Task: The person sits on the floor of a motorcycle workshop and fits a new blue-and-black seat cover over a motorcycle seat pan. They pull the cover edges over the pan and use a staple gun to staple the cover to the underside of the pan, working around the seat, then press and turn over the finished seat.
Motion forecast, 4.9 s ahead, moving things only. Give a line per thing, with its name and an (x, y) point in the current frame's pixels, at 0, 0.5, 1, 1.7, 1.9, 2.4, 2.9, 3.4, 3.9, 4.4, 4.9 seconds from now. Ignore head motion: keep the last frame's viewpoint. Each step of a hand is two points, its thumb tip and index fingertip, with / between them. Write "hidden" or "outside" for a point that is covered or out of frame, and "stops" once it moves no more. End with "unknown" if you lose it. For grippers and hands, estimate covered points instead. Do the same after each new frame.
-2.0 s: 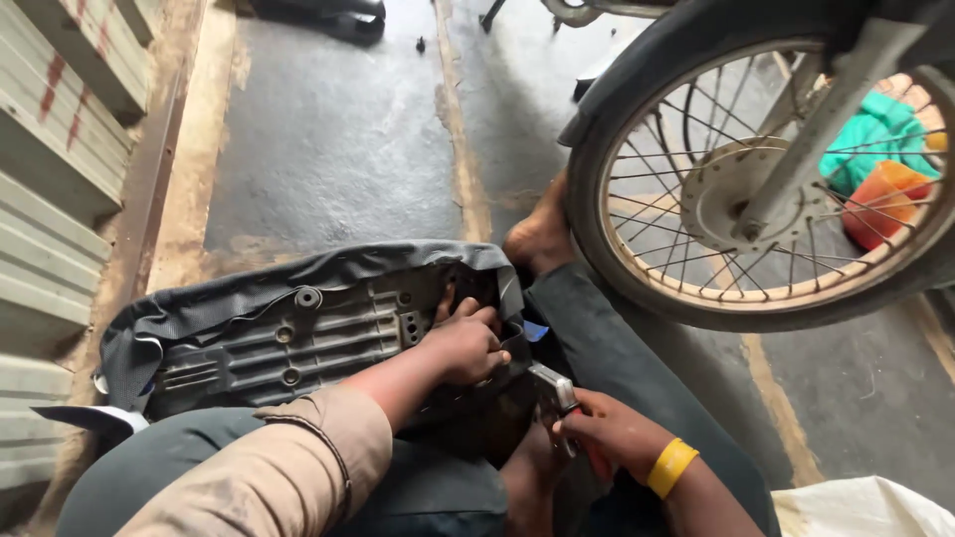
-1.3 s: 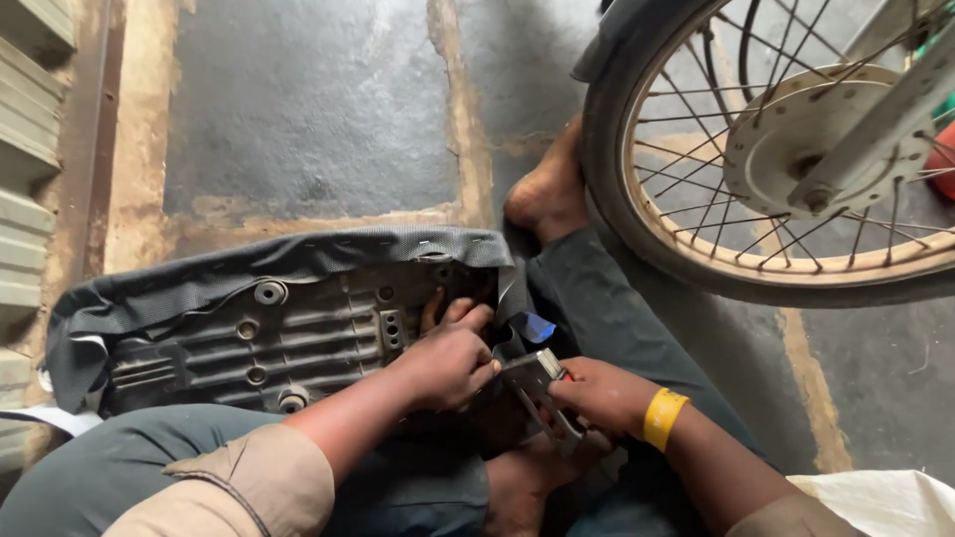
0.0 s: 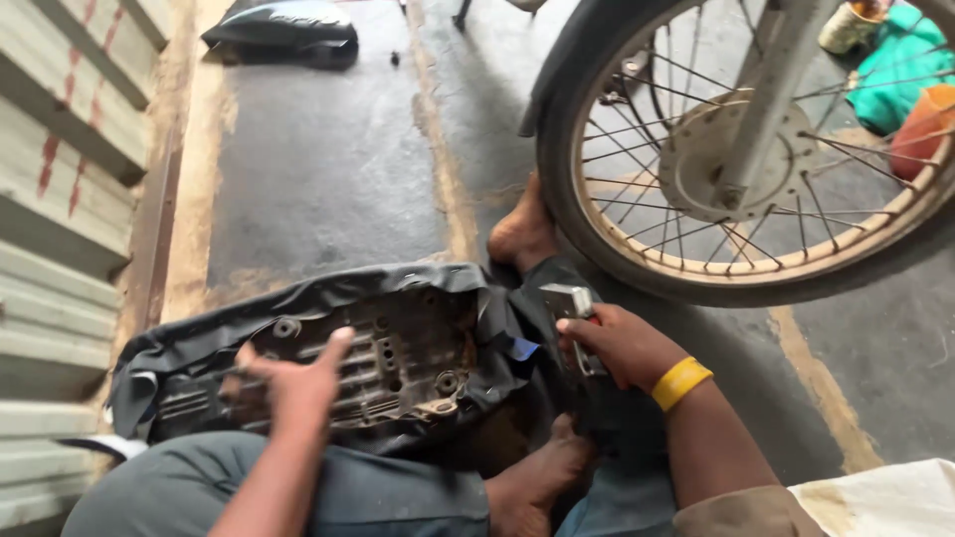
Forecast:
motorcycle seat with blue-and-black cover: (321, 361) (338, 310) (349, 279) (354, 281) (358, 281) (355, 292) (347, 252) (349, 246) (346, 245) (342, 245) (336, 244)
metal staple gun: (571, 321) (573, 292) (556, 284) (534, 303) (534, 306) (526, 312) (512, 367) (472, 401) (465, 409) (475, 404) (468, 390)
left hand: (356, 329)/(260, 330) (379, 294)/(309, 242) (478, 442)/(478, 385) (461, 395)/(463, 357) (446, 362)/(449, 355) (481, 444)/(480, 374) (463, 359)/(470, 345) (467, 355)/(468, 340) (438, 382)/(436, 336) (439, 357)/(425, 342) (443, 352)/(441, 343)
right hand: (564, 322)/(570, 341) (561, 296)/(566, 310) (541, 303)/(551, 313) (523, 326)/(538, 323) (524, 332)/(539, 328) (518, 341)/(540, 342) (510, 379)/(501, 378) (471, 416)/(460, 407) (461, 429)/(460, 424) (478, 422)/(465, 415) (448, 399)/(465, 410)

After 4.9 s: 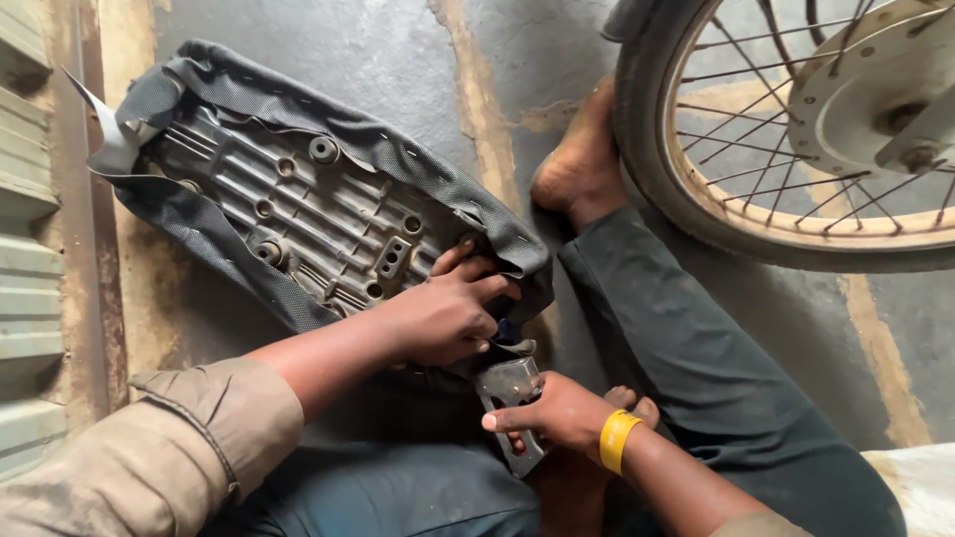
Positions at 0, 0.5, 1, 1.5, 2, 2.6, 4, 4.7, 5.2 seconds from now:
motorcycle seat with blue-and-black cover: (328, 212) (334, 217) (330, 202) (324, 206) (323, 209) (320, 216) (330, 224) (341, 215) (328, 240)
metal staple gun: (510, 406) (547, 408) (535, 386) (521, 381) (513, 402) (527, 417) (553, 387) (532, 350) (548, 333)
left hand: (477, 356)/(473, 344) (473, 357)/(465, 346) (471, 349)/(465, 340) (480, 356)/(490, 339) (478, 348)/(478, 343) (478, 353)/(480, 345) (484, 365)/(483, 352) (490, 353)/(489, 341) (473, 375)/(450, 349)
right hand: (487, 420)/(506, 430) (548, 431)/(530, 415) (542, 407)/(525, 399) (520, 408)/(512, 400) (499, 410)/(500, 417) (524, 445)/(516, 429) (544, 405)/(542, 408) (507, 367)/(535, 374) (535, 352)/(534, 363)

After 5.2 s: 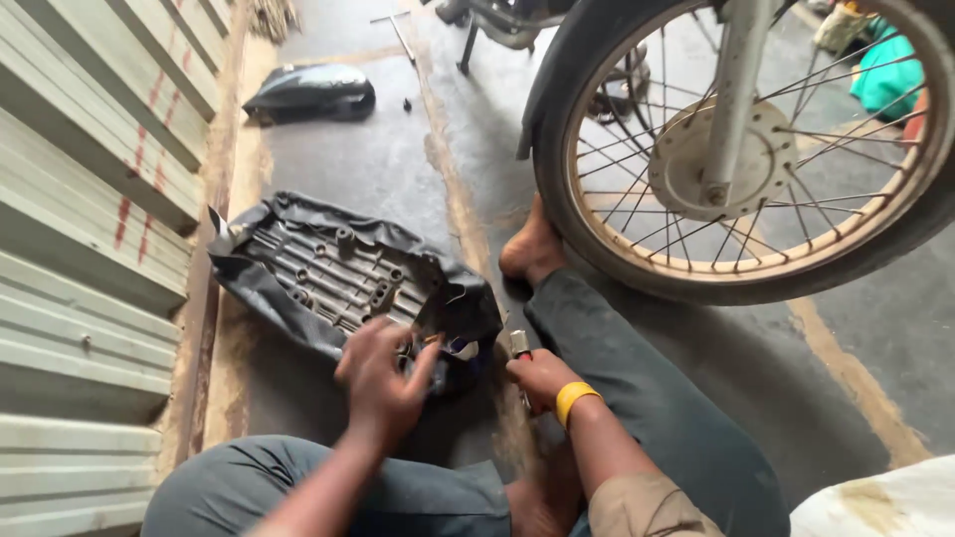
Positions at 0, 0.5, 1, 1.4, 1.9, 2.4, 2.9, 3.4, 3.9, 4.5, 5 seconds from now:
motorcycle seat with blue-and-black cover: (352, 283) (352, 283) (353, 288) (344, 281) (343, 279) (350, 289) (347, 287) (352, 293) (345, 281) (372, 301) (361, 199)
metal staple gun: (521, 355) (519, 348) (526, 344) (509, 341) (505, 339) (511, 344) (519, 334) (509, 325) (529, 367) (509, 372) (509, 372)
left hand: (439, 353)/(421, 334) (446, 346)/(414, 338) (481, 331)/(469, 324) (475, 328)/(471, 331) (467, 335)/(466, 333) (470, 338)/(467, 337) (473, 334)/(465, 336) (473, 335)/(470, 334) (471, 339)/(459, 331) (348, 327)/(347, 367) (329, 282)/(329, 264)
right hand: (511, 370)/(515, 383) (527, 367)/(538, 350) (534, 369)/(538, 351) (531, 365)/(527, 340) (530, 350)/(527, 336) (531, 355)/(528, 342) (547, 355)/(528, 336) (516, 344)/(521, 320) (554, 386)/(544, 358) (477, 291)/(498, 269) (485, 283)/(491, 246)

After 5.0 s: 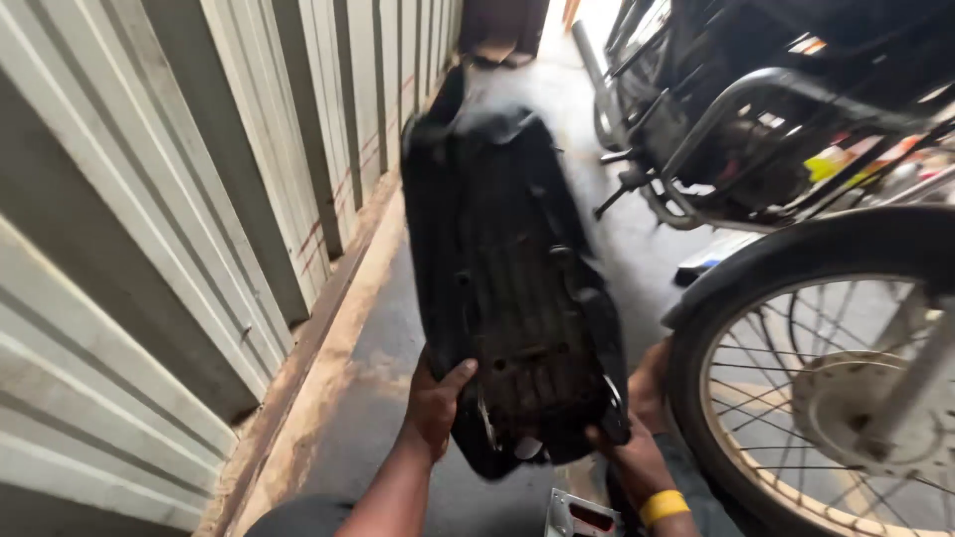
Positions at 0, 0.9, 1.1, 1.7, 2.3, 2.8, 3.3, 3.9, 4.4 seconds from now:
motorcycle seat with blue-and-black cover: (510, 291) (536, 448) (532, 425) (528, 398) (527, 399) (523, 396) (522, 400) (518, 417) (524, 433)
left hand: (472, 354)/(468, 335) (448, 411)/(446, 423) (504, 399)/(457, 394) (520, 421)/(463, 383) (514, 342)/(456, 321) (503, 344)/(466, 325) (499, 345)/(463, 326) (495, 335)/(475, 332) (494, 440)/(443, 433)
right hand: (598, 417)/(609, 384) (617, 436)/(611, 404) (562, 468)/(595, 422) (522, 290)/(588, 291) (549, 334)/(577, 323) (548, 341)/(557, 340) (571, 336)/(559, 347) (583, 359)/(587, 366) (559, 493)/(596, 456)

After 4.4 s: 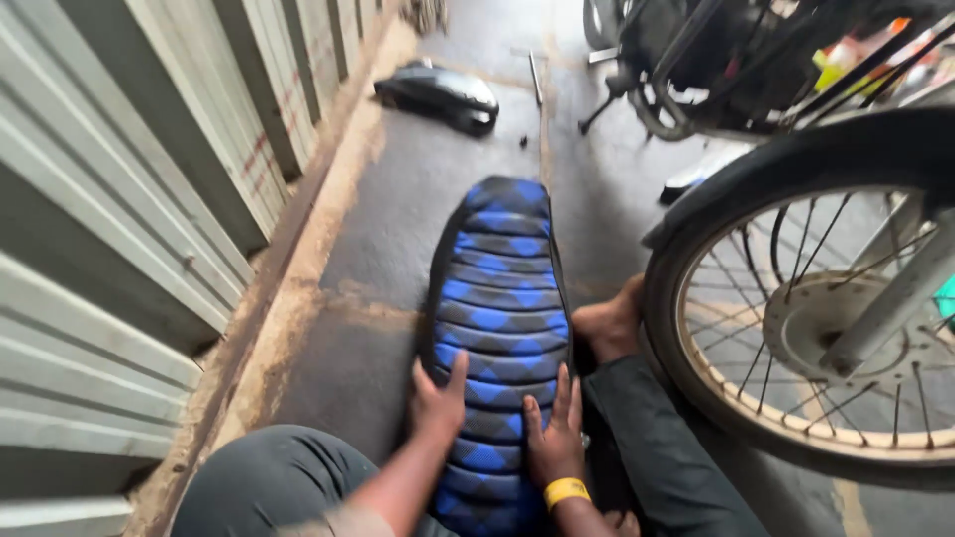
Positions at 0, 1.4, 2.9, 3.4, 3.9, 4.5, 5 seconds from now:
motorcycle seat with blue-and-black cover: (497, 346) (497, 337) (478, 313) (549, 332) (580, 391) (521, 369) (436, 321)
left hand: (467, 353)/(418, 349) (418, 392)/(454, 387) (490, 415)/(518, 418) (399, 385)/(401, 364) (420, 363)/(418, 347) (378, 376)/(389, 364) (370, 369)/(372, 359)
right hand: (529, 400)/(568, 365) (576, 405)/(538, 405) (478, 421)/(490, 371) (657, 433)/(639, 382) (536, 510)/(552, 412) (502, 433)/(488, 367) (501, 337)/(487, 303)

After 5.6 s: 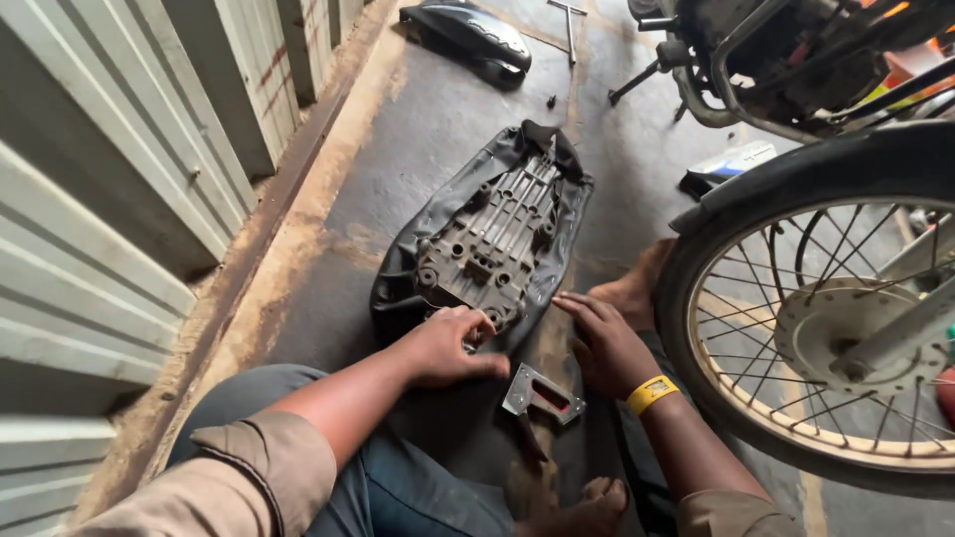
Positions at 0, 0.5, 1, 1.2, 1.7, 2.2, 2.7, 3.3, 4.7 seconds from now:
motorcycle seat with blue-and-black cover: (489, 242) (500, 249) (519, 246) (520, 251) (479, 367) (492, 387) (461, 393) (448, 414) hidden
left hand: (504, 371)/(487, 337) (500, 384)/(480, 350) (468, 325)/(467, 319) (460, 300)/(447, 305) (454, 394)/(431, 402) (423, 421)/(425, 405) (406, 477)/(413, 464) (416, 430)/(405, 443) unknown
right hand: (578, 349)/(555, 301) (516, 365)/(498, 344) (503, 325)/(504, 311) (491, 294)/(507, 279) (488, 440)/(497, 385) (497, 379)/(495, 380) (480, 459)/(491, 435) (478, 415)/(483, 420) unknown

